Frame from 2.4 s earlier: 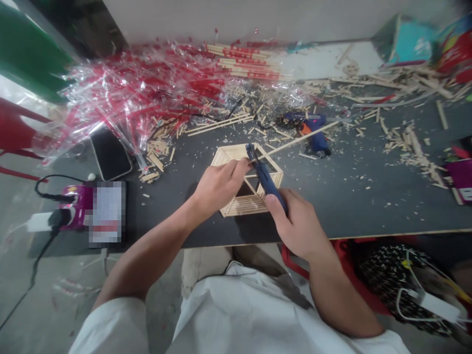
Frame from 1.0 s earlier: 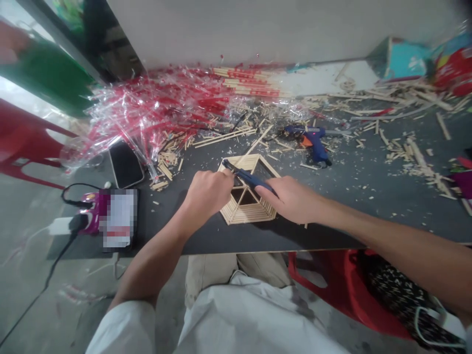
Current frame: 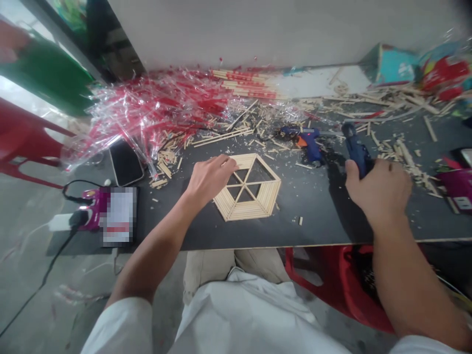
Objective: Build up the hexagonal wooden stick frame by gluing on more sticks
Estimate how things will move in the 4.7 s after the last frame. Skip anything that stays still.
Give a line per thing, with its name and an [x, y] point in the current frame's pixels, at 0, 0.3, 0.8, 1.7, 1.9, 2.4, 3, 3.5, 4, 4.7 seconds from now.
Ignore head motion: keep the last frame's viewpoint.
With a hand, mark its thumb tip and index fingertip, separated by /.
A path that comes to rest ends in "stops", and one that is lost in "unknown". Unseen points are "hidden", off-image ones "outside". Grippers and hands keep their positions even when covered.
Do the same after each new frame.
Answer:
left hand: [234, 166]/[231, 169] [239, 172]/[238, 172] [240, 170]/[237, 172] [243, 170]/[240, 170] [242, 169]/[239, 173] [239, 168]/[237, 175] [241, 168]/[236, 176] [243, 169]/[240, 173] [231, 157]/[231, 161] [233, 158]/[232, 161]
right hand: [349, 160]/[359, 160] [341, 166]/[361, 162] [244, 169]/[243, 171] [247, 170]/[248, 175] [247, 169]/[247, 173] [249, 164]/[246, 167] [247, 167]/[244, 168] [247, 167]/[245, 168] [244, 170]/[241, 171] [240, 168]/[237, 173]

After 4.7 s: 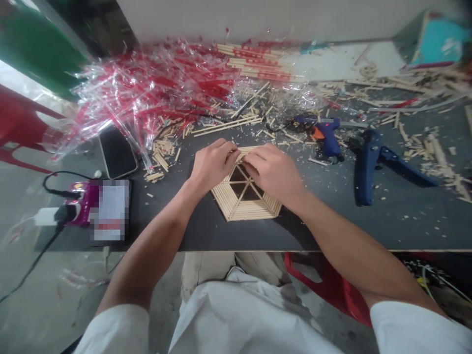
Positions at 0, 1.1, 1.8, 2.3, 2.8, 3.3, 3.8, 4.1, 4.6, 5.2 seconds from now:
short wooden stick piece: [240, 159] [241, 160] [240, 159] [240, 160] [241, 160] [251, 160] stops
left hand: [237, 151]/[236, 154] [238, 162]/[237, 158] [236, 158]/[237, 157] [237, 159]/[240, 160] [236, 156]/[238, 159] [246, 160]/[245, 161] [247, 164]/[244, 170] stops
right hand: [244, 162]/[241, 168] [244, 162]/[240, 169] [244, 161]/[241, 170] [245, 161]/[242, 169] [244, 163]/[241, 169] [258, 155]/[256, 156] [254, 159]/[258, 161] [253, 160]/[261, 163] [249, 161]/[259, 167] [255, 158]/[260, 164]

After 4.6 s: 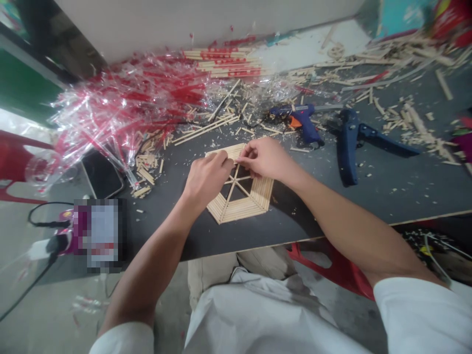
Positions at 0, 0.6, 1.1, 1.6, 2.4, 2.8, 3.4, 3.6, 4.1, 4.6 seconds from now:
blue glue gun with orange trigger: [303, 120] [303, 120] [303, 120] [303, 120] [303, 114] [315, 89] [312, 91] [312, 90] [278, 105] [262, 115]
short wooden stick piece: [235, 161] [234, 162] [232, 163] hidden hidden hidden [213, 148] [213, 148] [216, 152] [217, 151]
left hand: [227, 165]/[227, 173] [229, 165]/[226, 172] [227, 159]/[229, 156] [231, 162]/[224, 166] [228, 163]/[227, 170] [218, 151]/[222, 146] [211, 147]/[215, 147] [212, 147]/[217, 148] [219, 150]/[219, 153] [221, 152]/[219, 153]
right hand: [232, 162]/[242, 167] [237, 158]/[242, 163] [247, 139]/[252, 148] [262, 128]/[257, 135] [281, 121]/[305, 111] [292, 108]/[314, 97] [289, 103]/[294, 100] [289, 101]/[291, 100] [263, 124]/[273, 118] [258, 135]/[261, 127]

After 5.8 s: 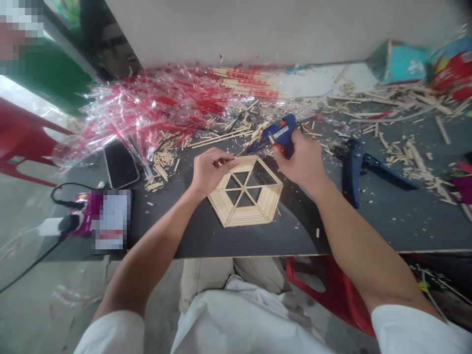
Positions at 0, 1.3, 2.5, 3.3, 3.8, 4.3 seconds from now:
blue glue gun with orange trigger: [279, 134] [277, 136] [277, 136] [297, 137] stops
short wooden stick piece: [233, 158] [226, 153] [226, 153] [242, 169] [246, 177] [250, 163]
left hand: [238, 160]/[236, 162] [227, 146]/[224, 154] [228, 148]/[224, 154] [251, 174]/[242, 170] [257, 183]/[245, 178] [233, 156]/[224, 159]
right hand: [275, 149]/[278, 141] [267, 151]/[273, 142] [266, 151]/[273, 141] [247, 168]/[250, 165] [244, 184]/[251, 166] [252, 168]/[259, 160]

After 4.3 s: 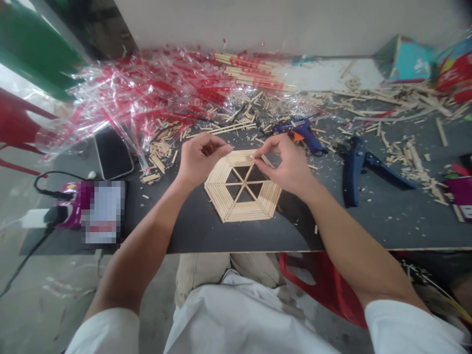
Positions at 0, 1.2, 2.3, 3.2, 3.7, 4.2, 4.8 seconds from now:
short wooden stick piece: [252, 157] [246, 165] [237, 165] [237, 164] [237, 164] [245, 162] [250, 161]
left hand: [234, 149]/[225, 151] [232, 152]/[228, 155] [232, 154]/[229, 157] [232, 154]/[230, 157] [232, 155]/[231, 158] [242, 164]/[240, 163] [240, 167]/[239, 174]
right hand: [254, 162]/[262, 154] [248, 164]/[243, 170] [244, 165]/[236, 172] [241, 164]/[238, 170] [243, 165]/[239, 168] [251, 157]/[246, 156] [254, 159]/[253, 160]

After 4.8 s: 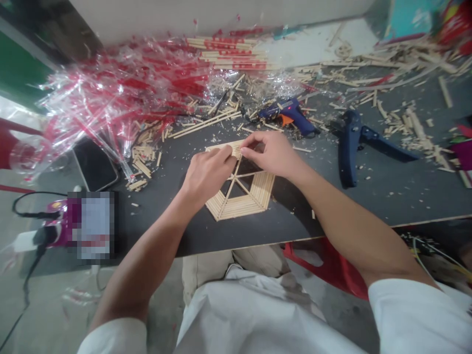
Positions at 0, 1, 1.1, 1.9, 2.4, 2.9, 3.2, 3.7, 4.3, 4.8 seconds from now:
right hand: [241, 151]/[240, 152] [237, 157]/[239, 158] [236, 157]/[239, 157] [238, 157]/[240, 158] [244, 140]/[252, 156] [239, 153]/[241, 157] [242, 158]/[241, 163] [240, 157]/[240, 163] [242, 157]/[241, 167] [243, 158]/[241, 168]

